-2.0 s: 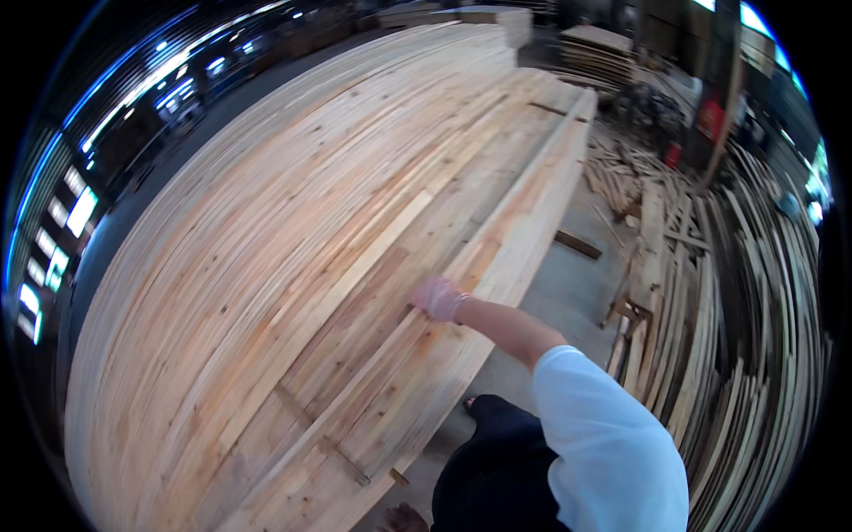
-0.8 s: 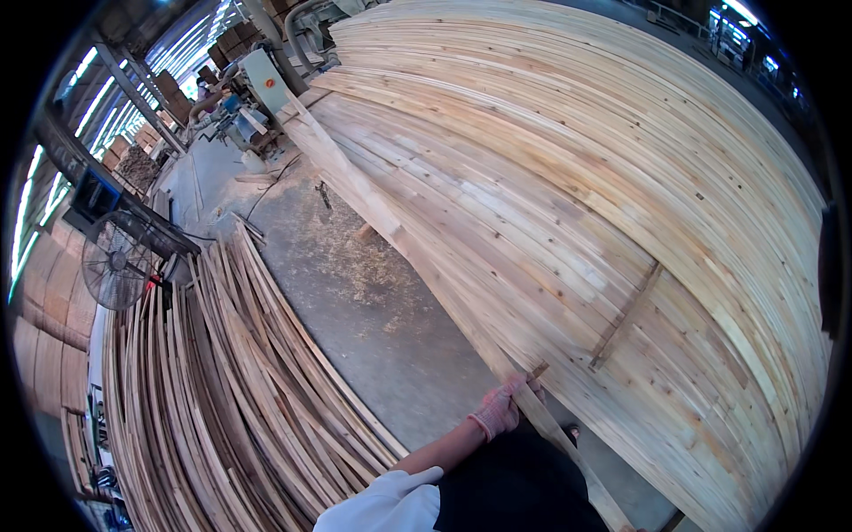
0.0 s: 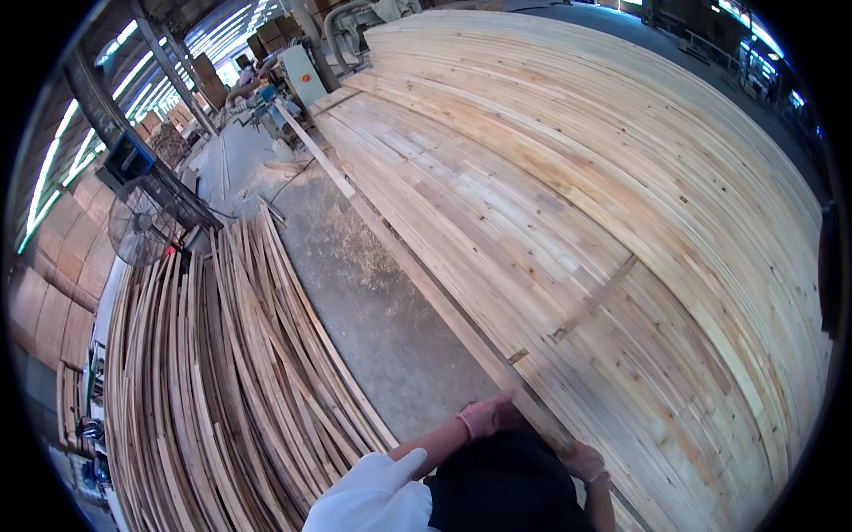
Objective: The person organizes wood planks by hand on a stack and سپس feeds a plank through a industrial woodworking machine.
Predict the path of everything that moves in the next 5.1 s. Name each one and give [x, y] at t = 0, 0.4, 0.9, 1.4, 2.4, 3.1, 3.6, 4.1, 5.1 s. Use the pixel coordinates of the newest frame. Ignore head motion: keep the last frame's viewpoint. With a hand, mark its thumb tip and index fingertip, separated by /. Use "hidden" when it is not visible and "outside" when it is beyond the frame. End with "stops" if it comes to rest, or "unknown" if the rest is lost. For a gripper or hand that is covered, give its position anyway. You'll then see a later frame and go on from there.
long thin wooden plank: [453, 323] [472, 353] [447, 293] [410, 240] [390, 225] [337, 115] [285, 109] stops
long thin wooden plank: [606, 219] [606, 219] [606, 219] [606, 219] [606, 219] [606, 219] [624, 261] [556, 281] [437, 305]
left hand: [512, 396]/[521, 399] [521, 408]/[526, 413] [474, 310]/[478, 317] [409, 235]/[424, 239] [428, 284]/[429, 296] [439, 295]/[444, 302] [446, 334]/[453, 339] [468, 337]/[482, 342] [466, 336]/[479, 344]
right hand: [556, 461]/[568, 452] [616, 506]/[620, 505] [674, 527]/outside [629, 459]/[622, 474] [553, 428]/[560, 435] [615, 347]/[626, 344] [701, 336]/[706, 332] [653, 409]/[657, 407] outside/[598, 529]

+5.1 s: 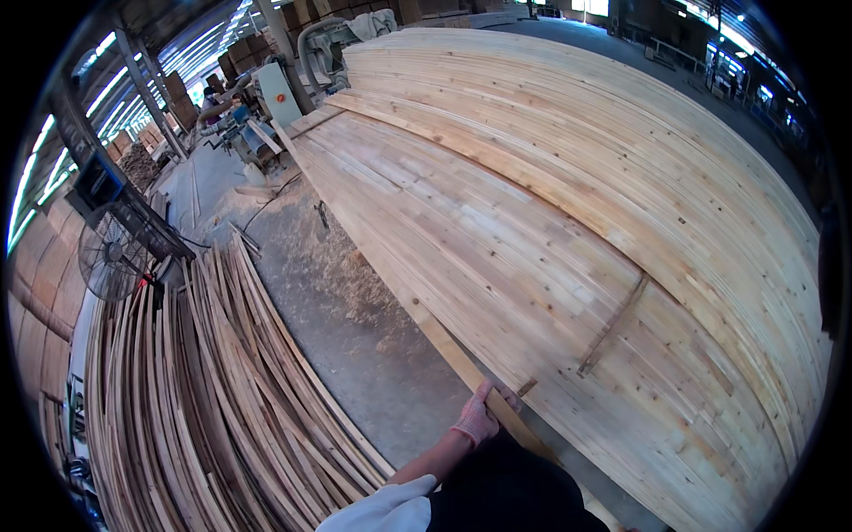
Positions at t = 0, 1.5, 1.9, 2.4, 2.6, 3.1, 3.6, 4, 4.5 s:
long thin wooden plank: [446, 346] [480, 372] [454, 320] [430, 298] [436, 312] [441, 315] [376, 236] [343, 183] [286, 132]
long thin wooden plank: hidden hidden hidden hidden hidden [672, 274] [672, 274] [672, 274] [649, 273]
left hand: [489, 380]/[503, 387] [570, 446]/[571, 449] [487, 344]/[489, 350] [441, 304]/[452, 305] [529, 415]/[547, 408] [479, 350]/[482, 359] [475, 358]/[488, 370] [517, 388]/[525, 395] [470, 361]/[481, 365]
right hand: outside [692, 523]/[695, 523] [674, 481]/[673, 485] [624, 433]/[624, 448] [582, 413]/[587, 419] [597, 485]/[583, 479] [603, 452]/[601, 446] [560, 402]/[560, 394] [717, 350]/[728, 341]

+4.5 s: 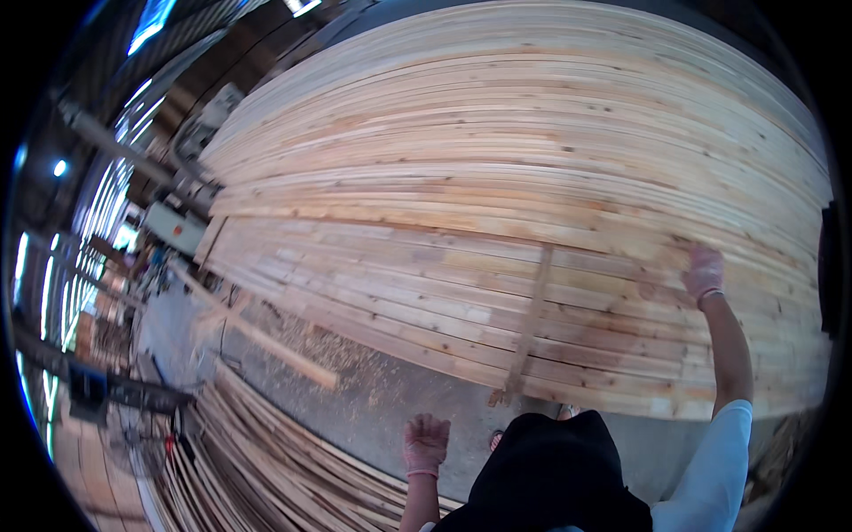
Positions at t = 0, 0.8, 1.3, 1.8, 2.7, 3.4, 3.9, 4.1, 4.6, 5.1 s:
long thin wooden plank: [552, 235] [464, 343] [362, 387] [383, 406] [442, 445] [423, 430] [342, 403] [301, 382] [346, 394] [306, 389]
left hand: [406, 422]/[418, 420] [434, 408]/[458, 401] [437, 416]/[445, 411] [459, 433]/[466, 432] [568, 477]/[579, 471] [501, 451]/[517, 450] [381, 387]/[394, 389] [332, 362]/[342, 364] [464, 458]/[485, 446] [384, 413]/[398, 409]
right hand: [681, 269]/[690, 251] [644, 410]/[646, 403] [608, 508]/[617, 489] [675, 499]/[683, 484] [602, 483]/[612, 464] [713, 451]/[721, 444] [662, 451]/[673, 452] [607, 440]/[617, 442] [423, 425]/[442, 423] [533, 455]/[549, 451]

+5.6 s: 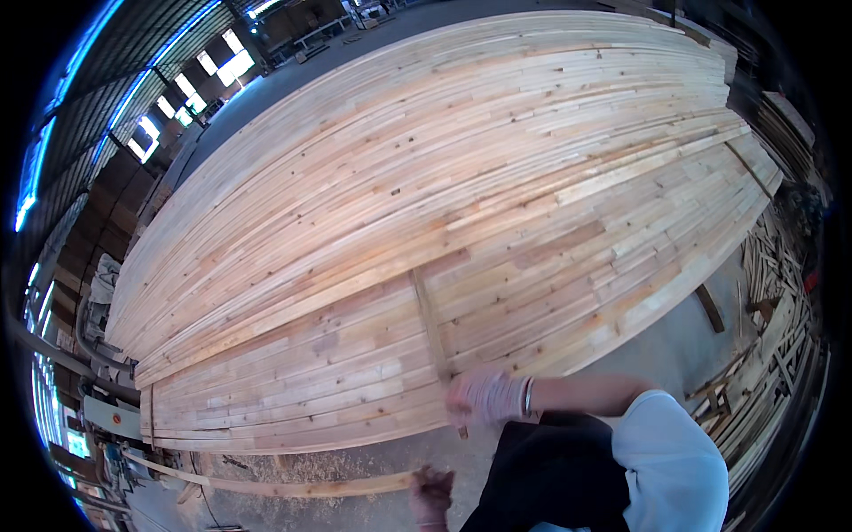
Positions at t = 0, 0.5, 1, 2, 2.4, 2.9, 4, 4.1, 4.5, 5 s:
long thin wooden plank: [200, 480] [143, 469] [143, 469] [143, 469] [143, 469] hidden hidden hidden hidden hidden
long thin wooden plank: [410, 259] [414, 262] [420, 303] [334, 475] [361, 489] [410, 498] [342, 502] [312, 502] [293, 494] [359, 487]
left hand: [413, 478]/[427, 471] [417, 503]/[431, 497] [424, 500]/[436, 494] [413, 473]/[425, 465] [429, 479]/[440, 477] [462, 480]/[470, 468] [358, 490]/[372, 474] [320, 493]/[331, 479] [287, 483]/[297, 476] [470, 469]/[476, 457]
right hand: [460, 412]/[462, 399] [536, 209]/[540, 203] [550, 249]/[553, 244] [644, 410]/[648, 404] [669, 385]/[672, 375] [666, 385]/[666, 365] [691, 319]/[696, 324] [659, 336]/[666, 345] [536, 424]/[547, 416] [446, 480]/[450, 459]

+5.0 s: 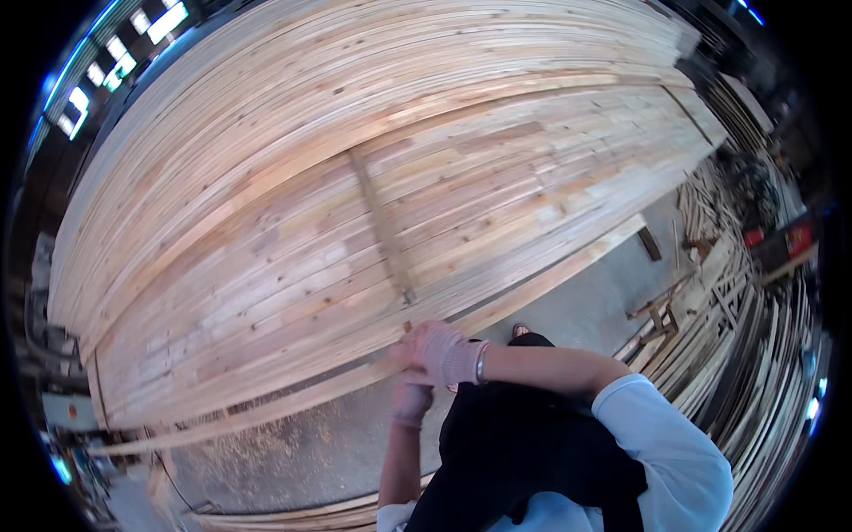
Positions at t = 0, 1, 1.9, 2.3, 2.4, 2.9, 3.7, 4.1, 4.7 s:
long thin wooden plank: [313, 396] [337, 405] [103, 463] [103, 463] [103, 463] [103, 463] hidden hidden hidden
long thin wooden plank: [346, 138] [346, 138] [328, 206] [337, 332] [315, 364] [299, 405] [369, 412] [393, 404] [354, 433]
left hand: [427, 366]/[431, 355] [345, 392]/[359, 378] [388, 408]/[403, 399] [377, 339]/[394, 319] [375, 345]/[390, 327] [382, 372]/[395, 361] [432, 371]/[437, 360] [495, 333]/[500, 323] [447, 346]/[455, 334]
right hand: [407, 373]/[407, 349] [425, 223]/[431, 212] [493, 143]/[495, 142] [558, 275]/[551, 278] [562, 301]/[549, 302] [627, 308]/[626, 295] [595, 296]/[586, 279] [535, 341]/[506, 317] [656, 221]/[657, 213]

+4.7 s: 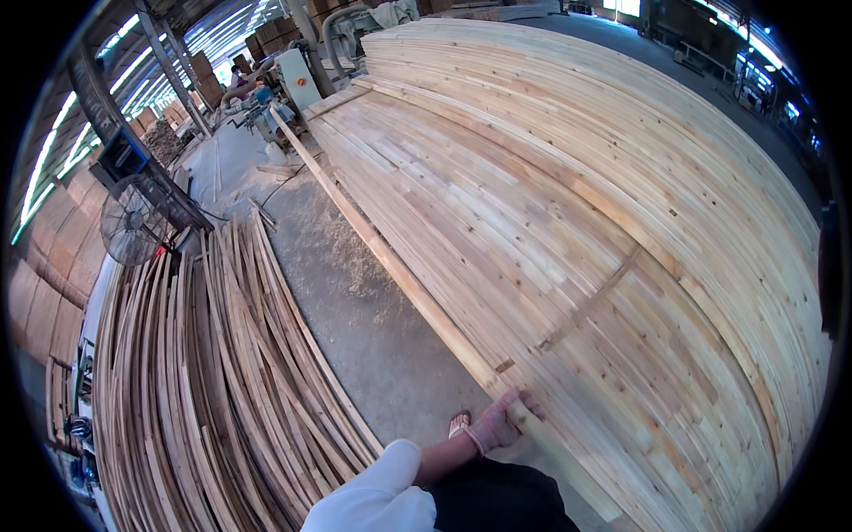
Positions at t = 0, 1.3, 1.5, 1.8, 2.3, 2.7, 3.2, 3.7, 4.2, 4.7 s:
long thin wooden plank: [439, 323] [433, 280] [431, 272] [398, 245] [379, 190] [359, 131] [296, 119] stops
long thin wooden plank: [639, 235] [639, 235] [639, 235] [639, 235] [639, 235] [639, 235] [635, 253] [622, 266] [550, 295] [466, 293]
left hand: [515, 390]/[526, 394] [486, 395]/[501, 398] [493, 406]/[504, 396] [443, 309]/[447, 319] [467, 359]/[482, 370] [460, 331]/[458, 343] [434, 362]/[448, 367] [449, 355]/[453, 364] [495, 340]/[513, 352] [489, 342]/[507, 350]
right hand: outside [498, 385]/[519, 377] [484, 379]/[501, 360] [568, 470]/[585, 463] [505, 416]/[522, 412] [598, 350]/[609, 345] [704, 323]/[715, 310] [697, 338]/[698, 338] [619, 443]/[624, 440] outside/[565, 525]

